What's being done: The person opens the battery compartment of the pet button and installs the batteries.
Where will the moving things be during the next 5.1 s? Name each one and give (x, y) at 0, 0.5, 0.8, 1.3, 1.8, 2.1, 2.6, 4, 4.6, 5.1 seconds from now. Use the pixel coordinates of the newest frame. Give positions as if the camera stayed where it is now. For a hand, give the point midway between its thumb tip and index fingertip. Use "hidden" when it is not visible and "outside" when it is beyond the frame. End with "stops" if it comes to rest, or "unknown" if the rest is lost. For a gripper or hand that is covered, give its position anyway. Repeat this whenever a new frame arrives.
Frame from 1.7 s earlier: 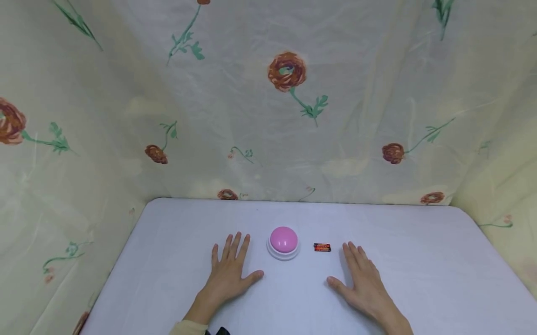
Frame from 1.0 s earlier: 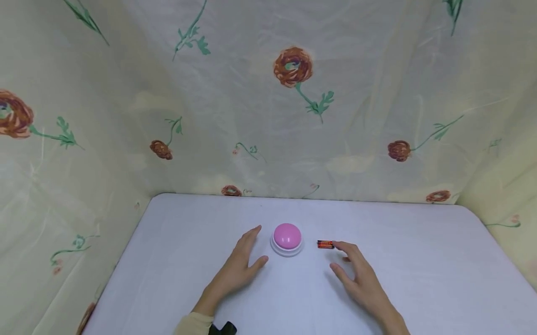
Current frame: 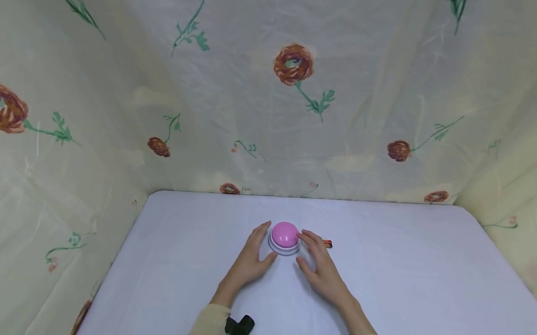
left hand: (283, 232) (283, 233) (285, 236) (284, 236) (284, 237) (285, 238) (289, 239) (291, 240) (290, 239) (288, 236)

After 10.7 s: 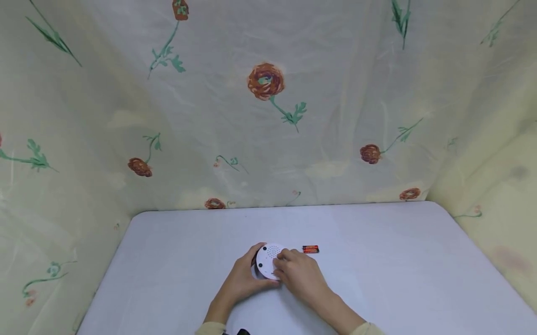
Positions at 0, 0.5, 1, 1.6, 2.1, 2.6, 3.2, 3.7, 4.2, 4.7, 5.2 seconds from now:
right hand: (285, 260) (286, 259) (286, 259) (285, 260) (284, 262) (282, 262) (284, 263) (284, 264) (284, 265) (286, 269) (289, 271)

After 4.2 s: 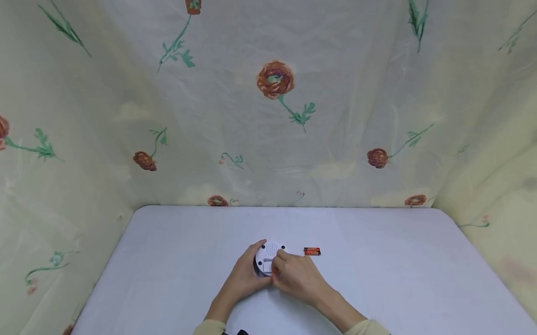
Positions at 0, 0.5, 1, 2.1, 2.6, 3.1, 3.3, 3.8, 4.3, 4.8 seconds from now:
white battery cover: (270, 266) (273, 268) (274, 272) (282, 283) (284, 291) (285, 298) stops
right hand: (285, 266) (287, 270) (290, 273) (296, 282) (297, 290) (299, 294) (299, 295) (301, 292) (321, 251) (323, 246)

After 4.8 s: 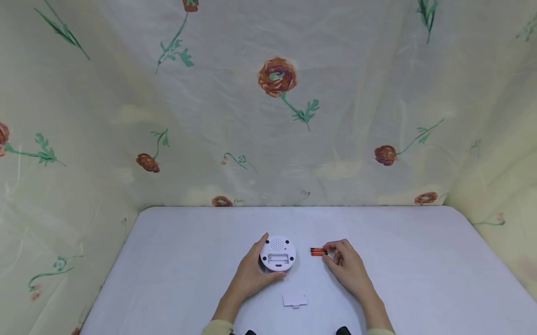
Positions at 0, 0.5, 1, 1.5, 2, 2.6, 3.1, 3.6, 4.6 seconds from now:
red and black battery: (319, 254) (319, 255) (319, 255) (318, 254) (321, 249) (320, 245) (309, 248) (301, 251) (293, 257)
right hand: (329, 247) (331, 247) (331, 249) (330, 249) (333, 244) (332, 240) (321, 242) (315, 245) (305, 249)

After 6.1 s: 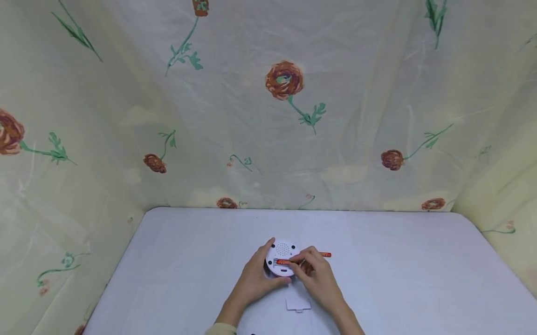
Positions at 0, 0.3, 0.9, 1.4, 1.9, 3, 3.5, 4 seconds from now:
right hand: (299, 257) (298, 256) (297, 256) (298, 258) (298, 258) (299, 257) (308, 248) (327, 247)

